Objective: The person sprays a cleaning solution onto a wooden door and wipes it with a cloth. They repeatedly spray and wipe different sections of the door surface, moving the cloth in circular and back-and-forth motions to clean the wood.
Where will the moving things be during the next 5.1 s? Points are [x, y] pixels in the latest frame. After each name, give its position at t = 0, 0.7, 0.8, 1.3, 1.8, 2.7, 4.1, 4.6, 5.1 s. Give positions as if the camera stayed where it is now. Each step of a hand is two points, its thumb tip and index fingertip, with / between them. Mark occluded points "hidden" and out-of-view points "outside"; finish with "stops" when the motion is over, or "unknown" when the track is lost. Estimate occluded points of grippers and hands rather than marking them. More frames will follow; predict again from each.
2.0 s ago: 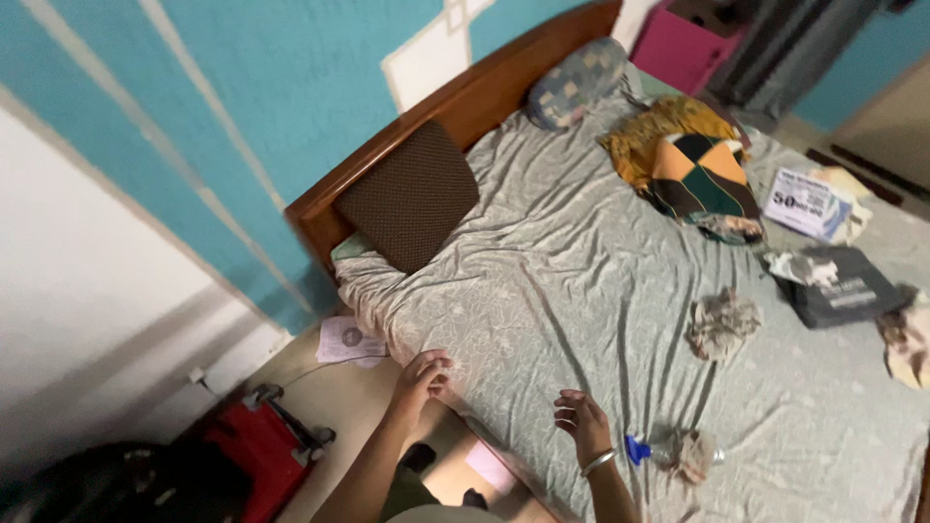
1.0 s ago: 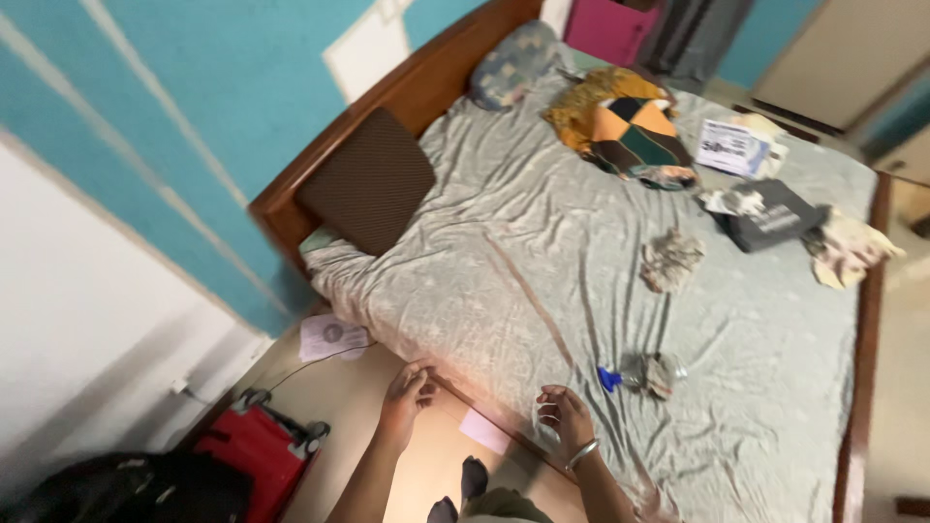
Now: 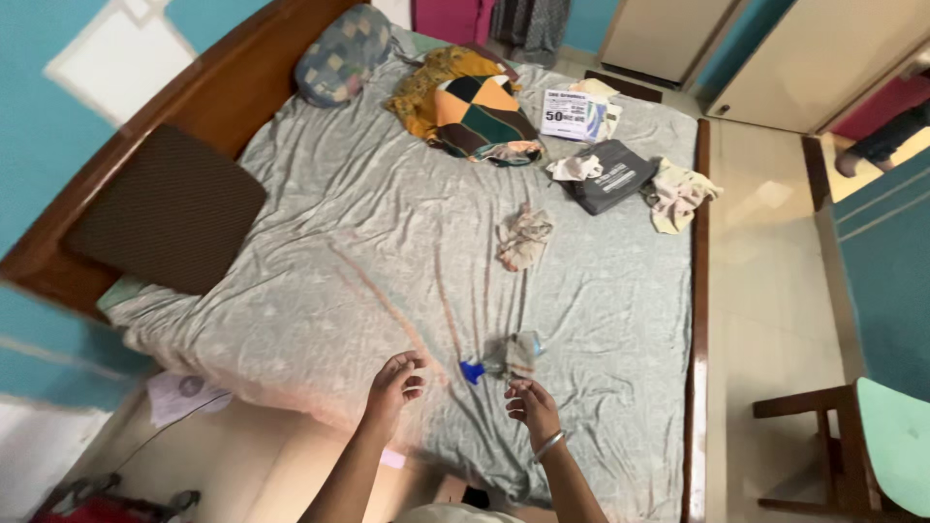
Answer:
clear spray bottle with blue nozzle: [494, 362] [494, 362] [494, 362] [489, 370] [488, 376] [492, 365] [421, 358] [317, 507] outside
grey cleaning cloth with orange stripe: [519, 354] [519, 354] [519, 354] [519, 354] [501, 356] [520, 351] hidden [342, 488] outside
left hand: [410, 366]/[416, 358] [487, 303]/[490, 305] [488, 300]/[489, 309] [495, 328]/[485, 321] [491, 327]/[486, 322] [502, 323]/[501, 310] [507, 343]/[468, 327] outside outside
right hand: [522, 385]/[513, 386] [570, 322]/[561, 325] [559, 321]/[552, 324] [520, 329]/[527, 329] [511, 333]/[508, 342] [525, 326]/[525, 322] [467, 374]/[452, 349] outside outside

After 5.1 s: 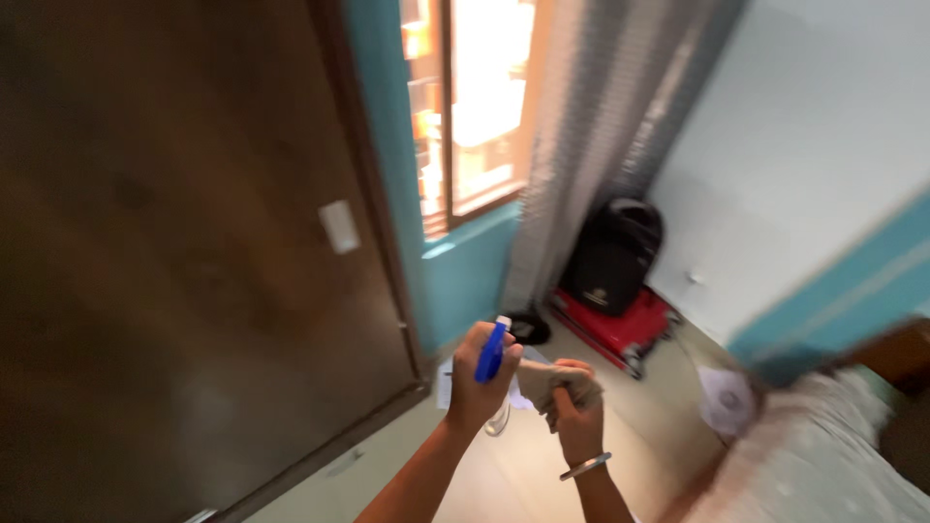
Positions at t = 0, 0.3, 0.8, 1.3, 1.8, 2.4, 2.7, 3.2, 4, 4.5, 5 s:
clear spray bottle with blue nozzle: [493, 369] [309, 340] [244, 271] [301, 205] [296, 204] [182, 260] [84, 279] outside outside outside outside
grey cleaning cloth with orange stripe: [552, 385] [462, 354] [397, 288] [400, 235] [389, 231] [327, 249] [277, 265] [229, 297] [159, 303] [91, 322] outside
left hand: [519, 345]/[506, 345] [328, 304]/[317, 316] [268, 226]/[253, 244] [320, 168]/[310, 186] [311, 166]/[301, 184] [196, 215]/[185, 236] [104, 238]/[92, 258] [16, 293]/outside outside outside outside
right hand: [556, 384]/[555, 375] [471, 348]/[468, 338] [403, 279]/[403, 267] [404, 227]/[403, 215] [392, 221]/[390, 212] [334, 239]/[331, 228] [285, 255]/[282, 242] [238, 286]/[235, 271] [171, 289]/[164, 277] [102, 308]/[96, 296] outside

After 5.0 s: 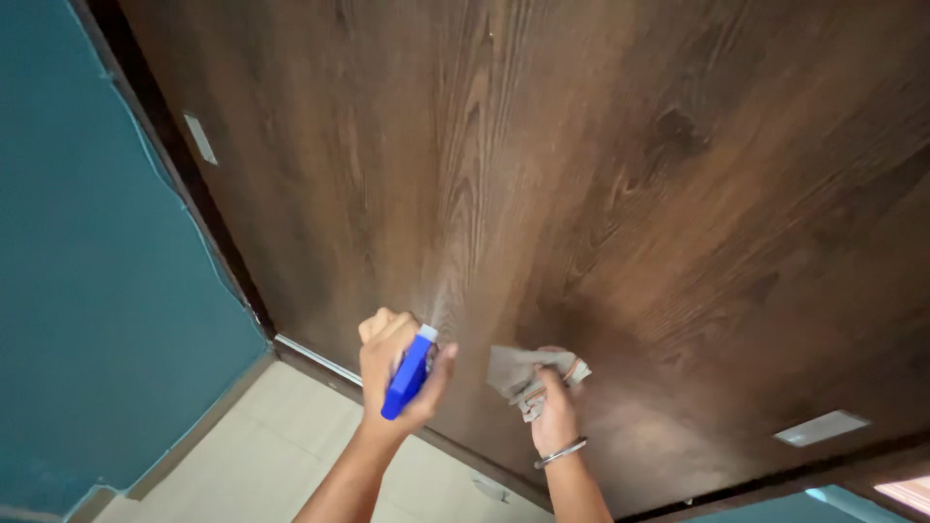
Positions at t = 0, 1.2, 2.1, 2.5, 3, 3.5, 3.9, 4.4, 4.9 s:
clear spray bottle with blue nozzle: [413, 375] [531, 402] outside outside outside outside outside hidden hidden
grey cleaning cloth with orange stripe: [529, 375] [640, 508] outside outside outside outside outside outside outside
left hand: [454, 352]/[429, 357] [571, 416]/[545, 406] [755, 484]/[718, 491] outside outside outside unknown
right hand: [542, 368]/[546, 355] [657, 511]/[671, 498] outside outside outside outside outside unknown

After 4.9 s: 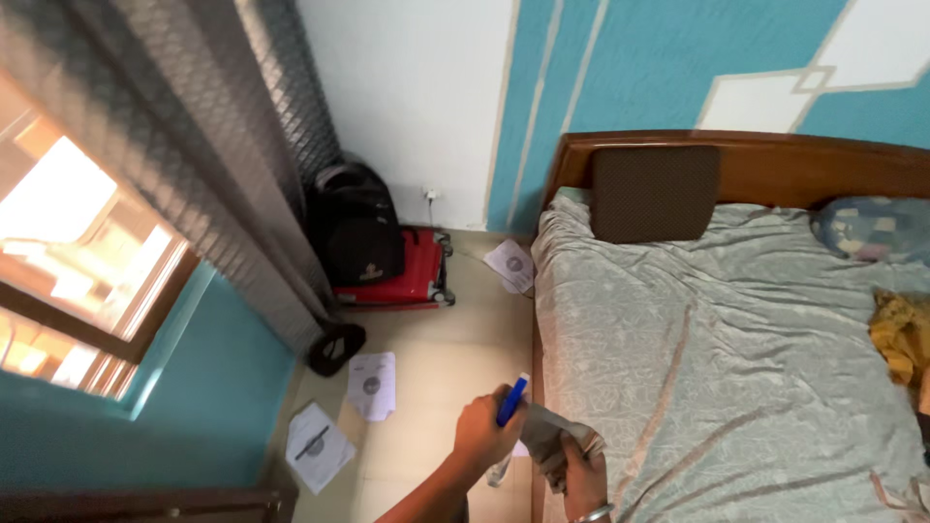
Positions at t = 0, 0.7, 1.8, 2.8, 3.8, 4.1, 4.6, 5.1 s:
clear spray bottle with blue nozzle: [507, 414] [616, 424] [705, 452] hidden hidden hidden hidden hidden
grey cleaning cloth with orange stripe: [554, 439] [638, 455] [673, 487] outside outside hidden outside hidden
left hand: [525, 402]/[517, 403] [629, 414]/[617, 427] [634, 428]/[642, 442] outside outside unknown
right hand: [564, 431]/[562, 437] [647, 451]/[642, 453] [696, 470]/[686, 467] outside outside outside outside outside

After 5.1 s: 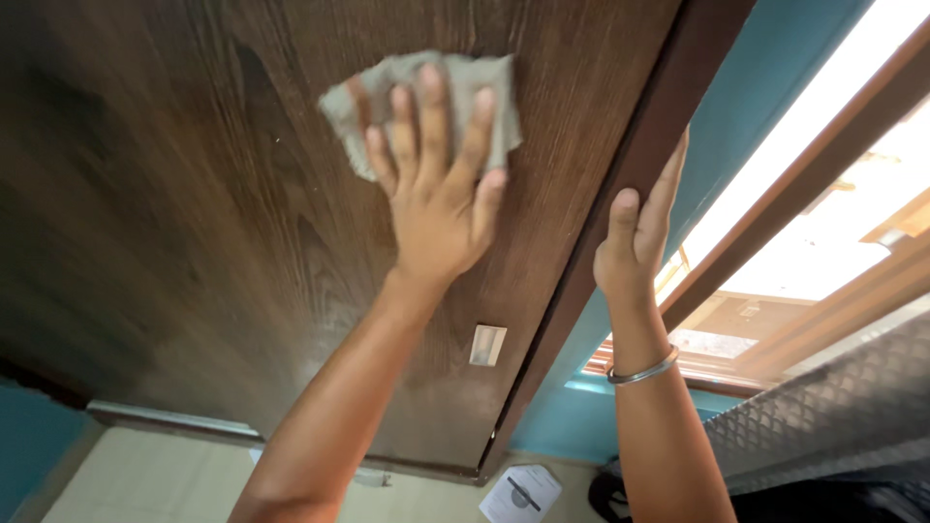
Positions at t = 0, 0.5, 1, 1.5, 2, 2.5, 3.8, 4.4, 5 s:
grey cleaning cloth with orange stripe: [424, 116] [507, 227] [466, 107] [435, 198] [576, 100] [379, 70] [551, 92] outside outside
left hand: [494, 169]/[481, 103] [532, 273]/[554, 230] [530, 171]/[510, 105] [480, 238]/[449, 180] [585, 134]/[605, 54] [461, 107]/[383, 34] [562, 169]/[615, 59] [682, 71]/outside outside
right hand: [628, 192]/[683, 130] [644, 186]/[699, 127] [637, 189]/[697, 125] [643, 184]/[699, 125] [643, 180]/[703, 125] [647, 173]/[707, 113] [675, 131]/[708, 80] [717, 132]/[756, 83] [727, 140]/[764, 103]

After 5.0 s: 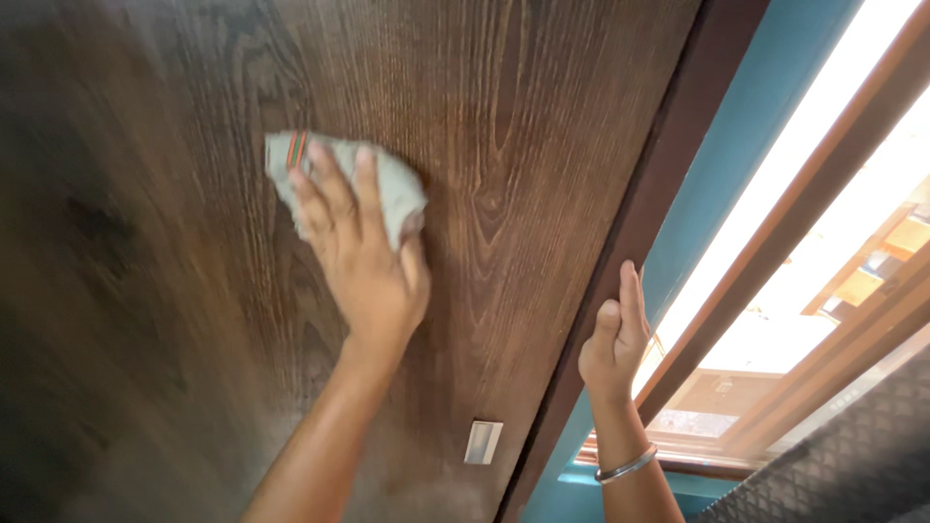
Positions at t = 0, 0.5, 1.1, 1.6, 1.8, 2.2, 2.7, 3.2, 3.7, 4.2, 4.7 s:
grey cleaning cloth with orange stripe: [346, 189] [480, 320] [437, 245] [279, 266] [324, 191] [386, 313] [309, 257] [318, 344] [375, 283] [268, 345] [387, 288]
left hand: [407, 214]/[364, 152] [480, 358]/[510, 307] [454, 297]/[464, 228] [329, 298]/[293, 239] [363, 242]/[335, 167] [405, 356]/[400, 295] [366, 282]/[305, 231] [339, 381]/[332, 319] [425, 338]/[402, 266] [314, 372]/[261, 319] [437, 325]/[398, 261]
right hand: [609, 299]/[627, 271] [610, 314]/[633, 280] [628, 324]/[651, 289] [583, 325]/[639, 296] [584, 324]/[633, 296] [586, 331]/[628, 297] [574, 331]/[615, 298] [481, 352]/[495, 309] [461, 352]/[500, 300] [460, 365]/[502, 306] [464, 365]/[504, 306]

